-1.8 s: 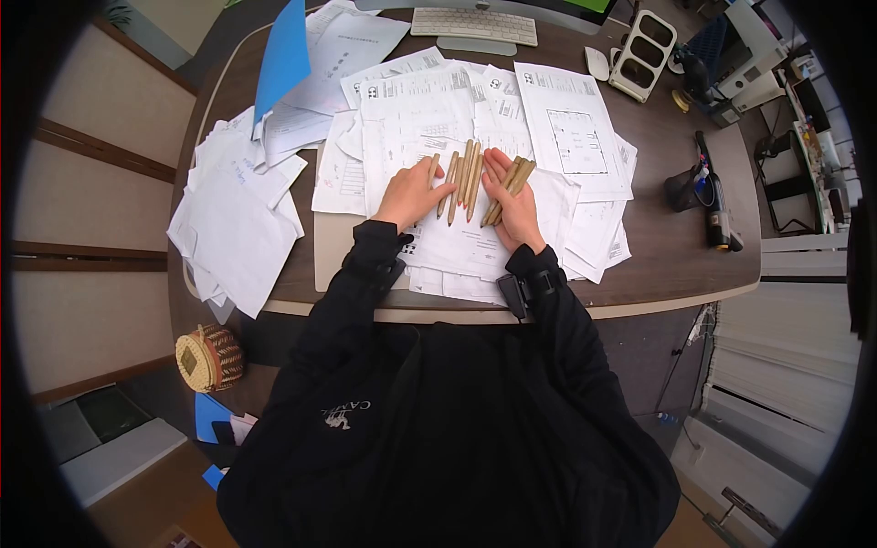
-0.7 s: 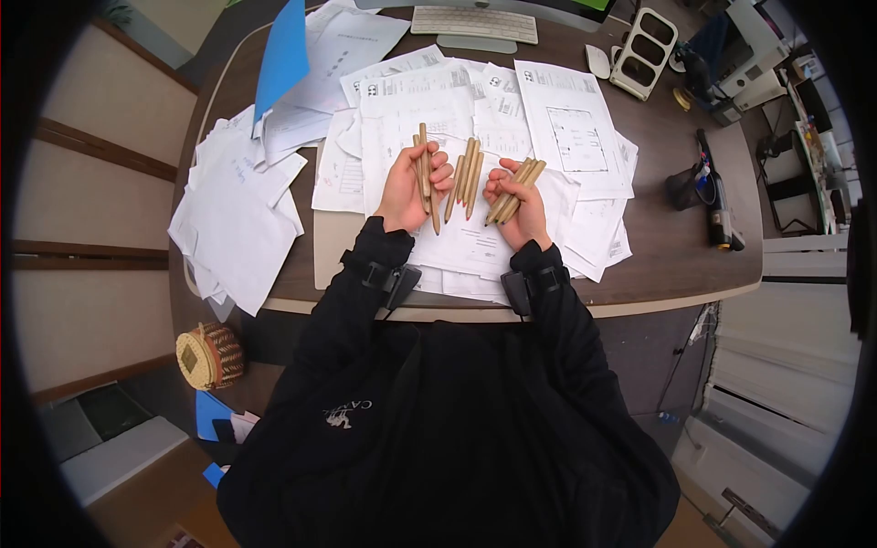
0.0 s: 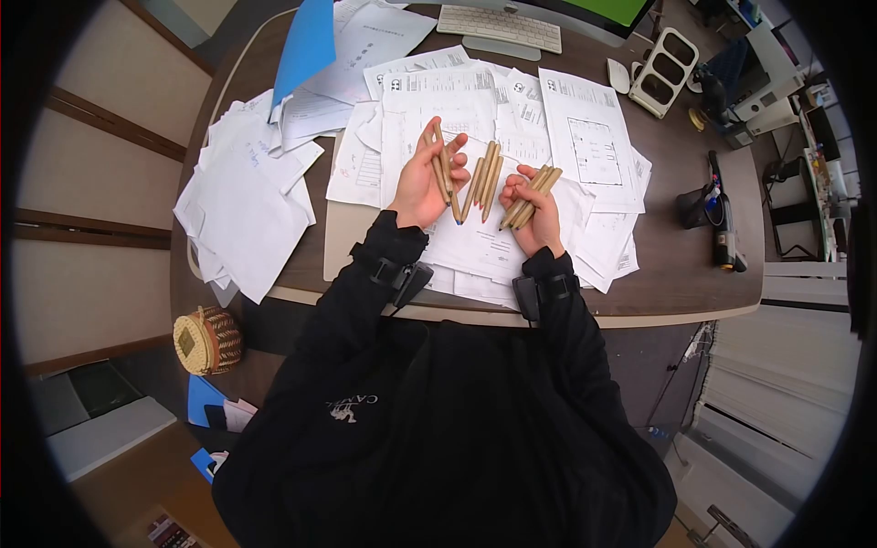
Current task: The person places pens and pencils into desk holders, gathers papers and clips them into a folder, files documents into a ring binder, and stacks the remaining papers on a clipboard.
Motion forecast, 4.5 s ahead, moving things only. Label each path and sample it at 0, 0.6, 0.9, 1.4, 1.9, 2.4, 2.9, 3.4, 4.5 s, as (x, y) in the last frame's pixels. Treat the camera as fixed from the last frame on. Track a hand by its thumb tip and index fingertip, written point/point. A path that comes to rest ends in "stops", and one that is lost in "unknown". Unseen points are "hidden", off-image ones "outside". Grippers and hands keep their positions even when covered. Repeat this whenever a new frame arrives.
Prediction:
bunch of wooden pencils: (444, 170) (443, 173) (451, 176) (455, 188) (479, 189) (491, 189) (493, 192) (471, 189) (456, 179)
left hand: (441, 141)/(441, 119) (445, 151)/(460, 129) (450, 156)/(464, 129) (472, 166)/(478, 150) (511, 208)/(499, 180) (518, 219)/(509, 197) (519, 221)/(516, 203) (478, 173)/(488, 186) (462, 171)/(475, 149)
right hand: (519, 187)/(519, 168) (522, 187)/(517, 167) (521, 188)/(516, 166) (538, 193)/(518, 161) (542, 190)/(522, 154) (539, 190)/(520, 154) (540, 191)/(513, 159) (536, 189)/(513, 161) (533, 189)/(513, 163)

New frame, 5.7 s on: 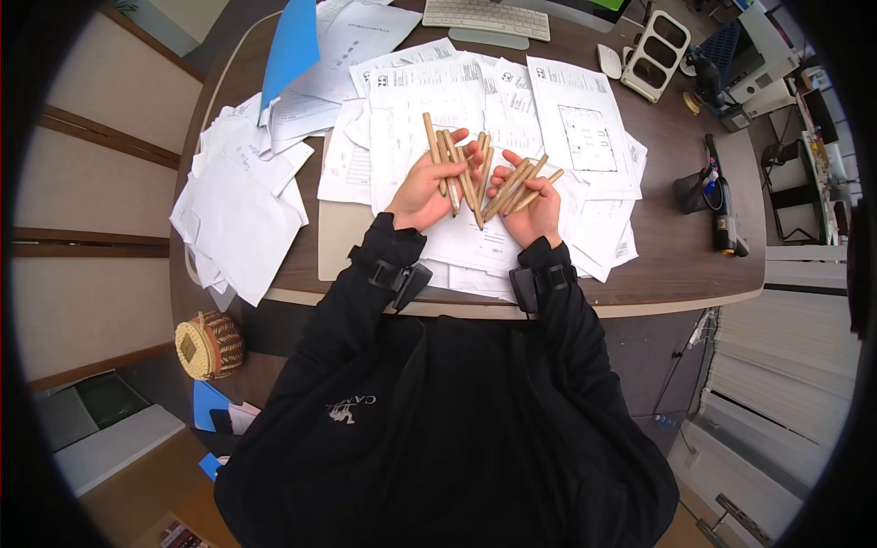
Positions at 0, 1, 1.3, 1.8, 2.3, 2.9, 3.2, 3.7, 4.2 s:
bunch of wooden pencils: (451, 169) (453, 170) (452, 170) (453, 172) (456, 174) (474, 154) (455, 145) (468, 151) (399, 130)
bunch of wooden pencils: (521, 186) (518, 194) (518, 195) (517, 195) (515, 195) (506, 204) (506, 201) (508, 207) (510, 192)
left hand: (461, 164)/(466, 135) (459, 153)/(471, 133) (457, 152)/(468, 134) (459, 152)/(469, 136) (470, 162)/(477, 138) (490, 147)/(494, 134) (468, 126)/(472, 115) (478, 135)/(481, 126) (403, 110)/(411, 101)
right hand: (530, 181)/(505, 153) (533, 164)/(497, 144) (530, 164)/(494, 147) (534, 162)/(497, 144) (530, 165)/(494, 149) (518, 167)/(490, 164) (516, 169)/(483, 163) (506, 173)/(481, 176) (518, 166)/(493, 176)

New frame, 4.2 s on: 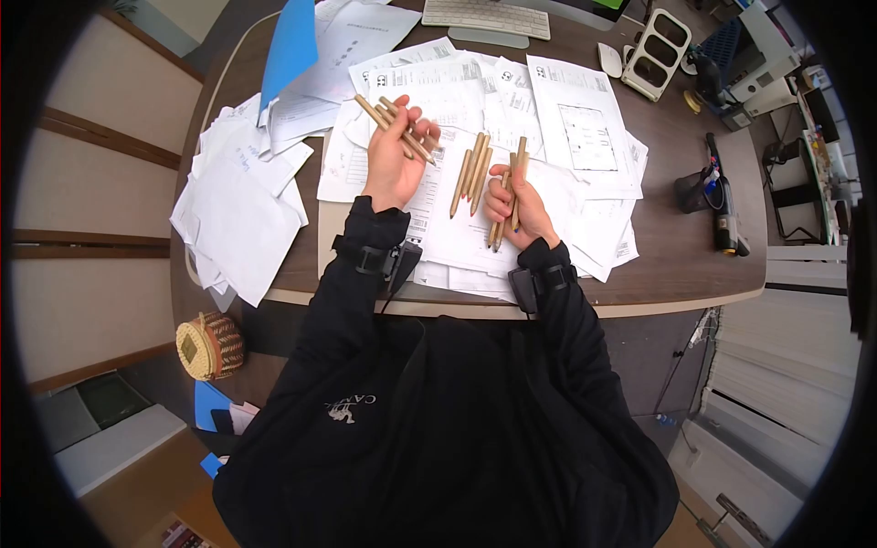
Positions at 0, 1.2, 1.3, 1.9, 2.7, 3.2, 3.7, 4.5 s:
bunch of wooden pencils: (397, 130) (468, 178) (470, 176) (476, 188) (478, 176) (451, 171) (443, 202) (496, 202)
bunch of wooden pencils: (510, 192) (512, 192) (514, 191) (521, 185) (518, 179) (513, 185) (531, 142) (549, 185)
left hand: (401, 110)/(410, 101) (494, 188)/(489, 179) (498, 192)/(488, 181) (505, 209)/(496, 187) (496, 192)/(501, 172) (464, 177)/(467, 174) (454, 210)/(455, 212) (499, 222)/(502, 229)
right hand: (517, 165)/(492, 176) (519, 167)/(506, 166) (522, 165)/(510, 166) (532, 162)/(518, 164) (519, 166)/(501, 153) (512, 168)/(502, 153) (513, 146)/(520, 134) (476, 207)/(462, 194)

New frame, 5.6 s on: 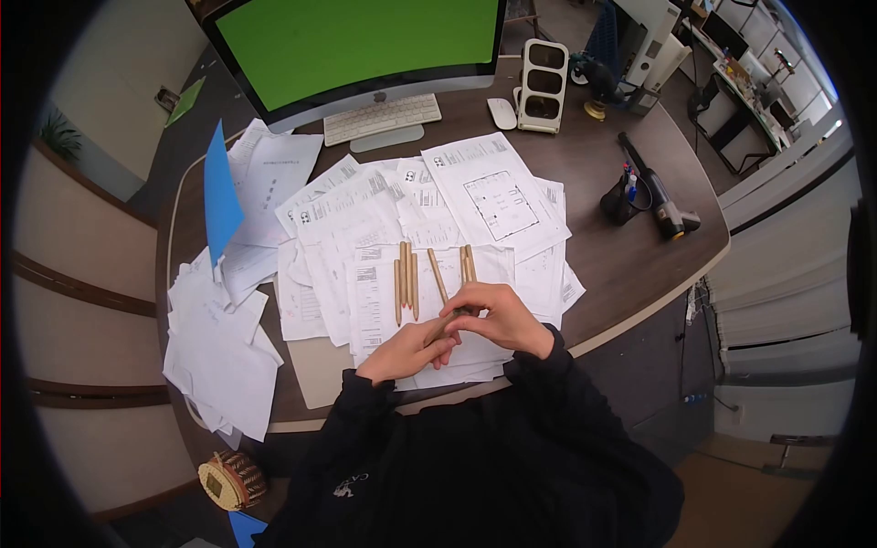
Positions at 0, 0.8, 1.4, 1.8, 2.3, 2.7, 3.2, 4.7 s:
bunch of wooden pencils: (441, 327) (408, 298) (403, 293) (518, 170) (539, 95) (535, 91) (540, 88) hidden
left hand: (451, 341)/(454, 344) (422, 299)/(436, 303) (422, 300)/(437, 311) (390, 292)/(394, 285) (380, 299)/(380, 294) (380, 298)/(380, 294) (382, 297)/(384, 294) (412, 290)/(398, 278)
right hand: (452, 323)/(447, 308) (424, 328)/(416, 327) (413, 339)/(404, 336) (513, 202)/(501, 211) (538, 97)/(530, 103) (541, 86)/(530, 99) (542, 113)/(547, 110) (502, 169)/(500, 147)

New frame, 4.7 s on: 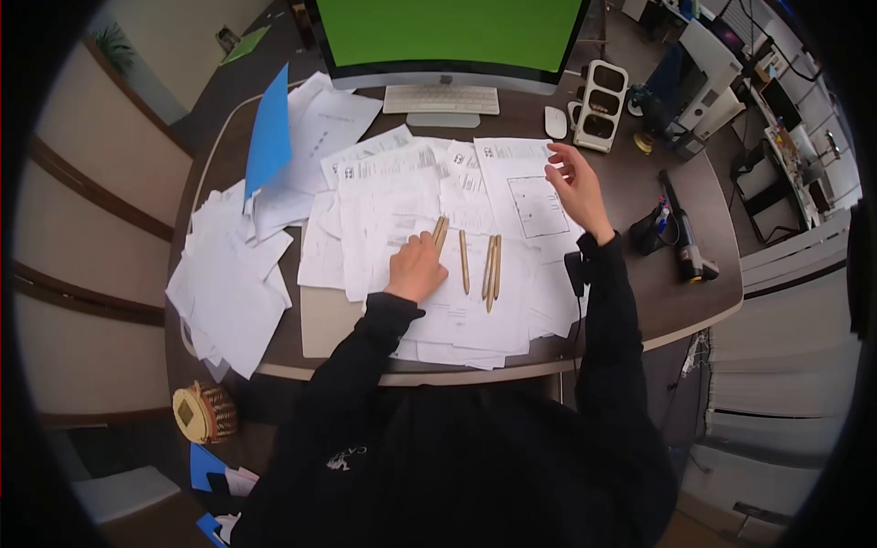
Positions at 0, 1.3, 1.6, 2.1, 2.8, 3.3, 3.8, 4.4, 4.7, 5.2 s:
bunch of wooden pencils: (437, 238) (422, 280) (421, 273) (387, 255) (418, 250) (421, 252) (424, 255) (416, 253) (407, 257) (429, 250)
left hand: (436, 265)/(426, 250) (434, 278)/(441, 265) (433, 274)/(439, 259) (413, 236)/(431, 238) (431, 238)/(440, 243) (437, 243)/(434, 247) (438, 258)/(447, 238) (427, 237)/(433, 226) (423, 237)/(433, 229) (433, 238)/(456, 233)
right hand: (550, 171)/(551, 150) (426, 280)/(424, 259) (424, 275)/(423, 253) (449, 261)/(452, 242) (436, 281)/(437, 270) (437, 279)/(438, 263) (430, 285)/(439, 263) (436, 287)/(440, 255) (434, 290)/(433, 264) (438, 278)/(442, 277)

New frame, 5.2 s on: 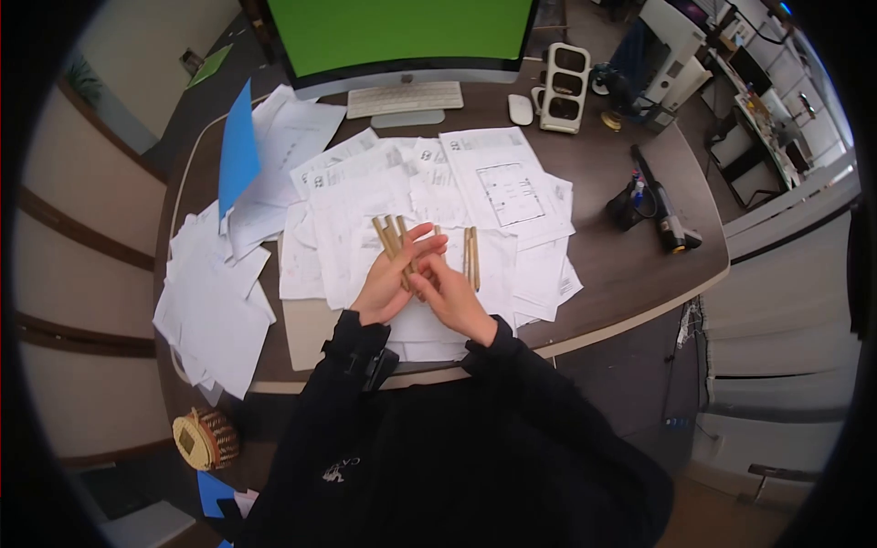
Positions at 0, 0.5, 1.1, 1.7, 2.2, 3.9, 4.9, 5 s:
bunch of wooden pencils: (397, 247) (401, 252) (422, 253) (423, 245) (576, 75) (568, 60) (561, 63) (561, 63)
bunch of wooden pencils: (471, 258) (471, 258) (471, 258) (471, 258) (471, 258) (471, 258) (466, 258) (451, 253)
left hand: (406, 237)/(429, 228) (409, 241)/(420, 228) (434, 256)/(451, 271) (436, 263)/(448, 264) (387, 266)/(398, 262) (387, 262)/(400, 254) (410, 260)/(415, 250) (423, 259)/(424, 244)
right hand: (415, 276)/(419, 274) (422, 280)/(424, 286) (416, 291)/(413, 286) (418, 285)/(415, 276) (573, 85)/(565, 91) (581, 79)/(579, 64) (455, 262)/(478, 234) (441, 270)/(463, 238)

